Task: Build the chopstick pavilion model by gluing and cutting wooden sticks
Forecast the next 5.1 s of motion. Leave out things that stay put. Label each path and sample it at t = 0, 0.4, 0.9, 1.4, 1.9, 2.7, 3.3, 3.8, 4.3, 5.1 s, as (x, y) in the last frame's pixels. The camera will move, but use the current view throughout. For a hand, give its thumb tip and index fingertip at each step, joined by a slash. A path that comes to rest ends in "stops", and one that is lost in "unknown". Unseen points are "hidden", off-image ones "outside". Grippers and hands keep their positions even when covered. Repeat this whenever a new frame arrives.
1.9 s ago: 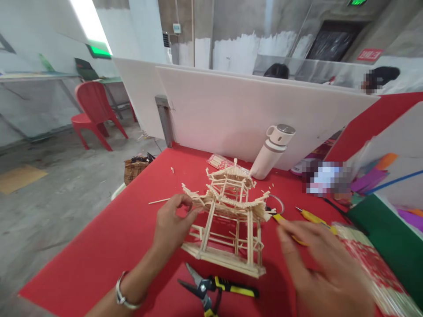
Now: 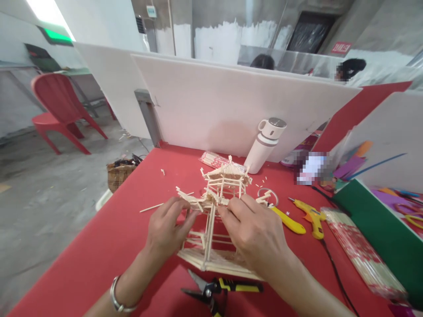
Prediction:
yellow hot glue gun: (311, 215) (311, 215) (311, 215) (311, 215) (311, 215) (311, 215) (327, 211) (337, 208) (328, 212) (209, 187)
wooden chopstick pavilion model: (219, 217) (219, 217) (220, 217) (219, 216) (219, 216) (226, 223) stops
left hand: (193, 209)/(189, 212) (194, 210)/(190, 212) (194, 209)/(193, 209) (195, 207)/(193, 210) (194, 206)/(193, 199) (195, 204)/(192, 201) (196, 204)/(194, 200) (197, 205)/(193, 200) (195, 206)/(194, 202) (190, 210)/(194, 193)
right hand: (228, 215)/(223, 215) (229, 215)/(223, 215) (229, 216)/(222, 213) (228, 216)/(220, 209) (229, 217)/(220, 209) (328, 209)/(325, 207) unknown

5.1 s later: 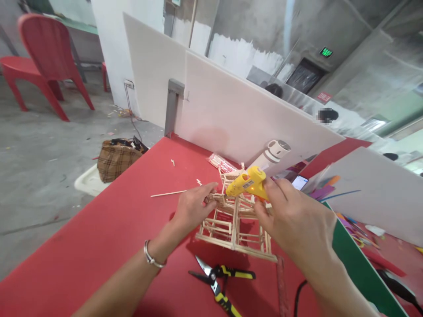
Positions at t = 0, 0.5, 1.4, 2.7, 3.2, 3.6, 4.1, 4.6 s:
yellow hot glue gun: (249, 182) (244, 182) (244, 182) (227, 186) (227, 187) (235, 185) (228, 189) (245, 187)
right hand: (264, 195)/(268, 179) (262, 193)/(264, 178) (263, 192)/(263, 177) (245, 190)/(243, 179) (245, 192)/(241, 180) (252, 192)/(252, 178) (245, 194)/(241, 181) (262, 194)/(262, 182)

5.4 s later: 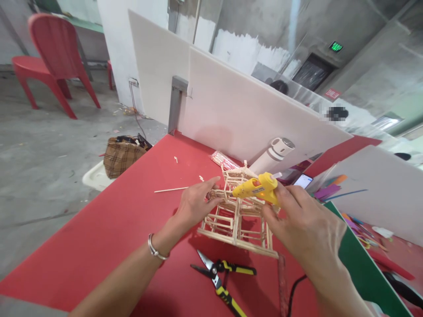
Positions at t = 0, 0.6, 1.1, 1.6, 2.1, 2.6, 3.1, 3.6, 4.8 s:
yellow hot glue gun: (259, 188) (296, 196) (319, 200) (313, 209) (301, 214) (291, 218) stops
left hand: (219, 198)/(219, 180) (222, 193)/(217, 194) (220, 195)/(219, 196) (220, 197)/(220, 199) (221, 197)/(220, 198) (208, 197)/(207, 184) (224, 200)/(225, 198) (196, 206)/(195, 197) (258, 267)/(264, 261)
right hand: (273, 198)/(275, 184) (299, 206)/(306, 200) (310, 206)/(313, 208) (304, 216)/(307, 220) unknown

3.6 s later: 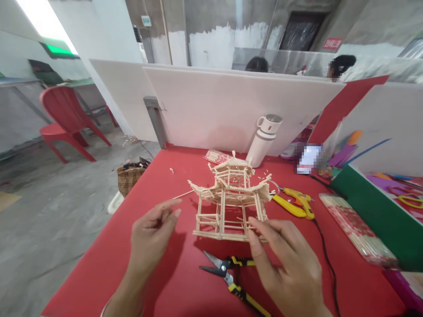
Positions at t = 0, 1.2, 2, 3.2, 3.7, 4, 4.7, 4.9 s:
yellow hot glue gun: (299, 199) (299, 199) (299, 199) (316, 197) (395, 168) (325, 174) (327, 169) (320, 157)
wooden chopstick pavilion model: (231, 199) (229, 210) (225, 200) (225, 201) (221, 198) (221, 197) (213, 179) (213, 173)
left hand: (178, 213)/(177, 204) (241, 261)/(240, 255) (245, 245)/(248, 250) (243, 241)/(252, 234) (240, 236)/(247, 231) (237, 234)/(243, 227) (232, 217)/(236, 212) (249, 204)/(239, 202)
right hand: (258, 237)/(252, 222) (265, 241)/(266, 223) (315, 220)/(324, 217) (313, 198)/(315, 209) (339, 182)/(383, 180) (313, 184)/(344, 181) (328, 180)/(347, 167) (330, 170)/(340, 153)

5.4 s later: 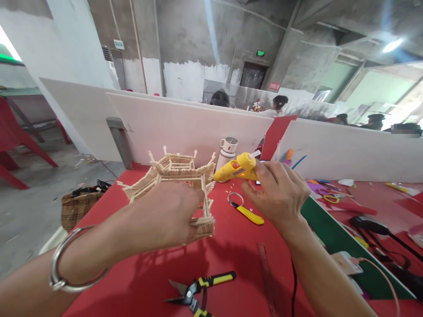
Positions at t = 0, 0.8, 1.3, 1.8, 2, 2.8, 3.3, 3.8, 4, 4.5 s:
left hand: (207, 220)/(191, 214) (207, 221)/(187, 217) (211, 223)/(188, 218) (209, 223)/(185, 219) (208, 223)/(185, 219) (207, 222)/(184, 219) (206, 223)/(184, 220) (206, 222)/(185, 218) (208, 223)/(185, 219) (208, 217)/(186, 212)

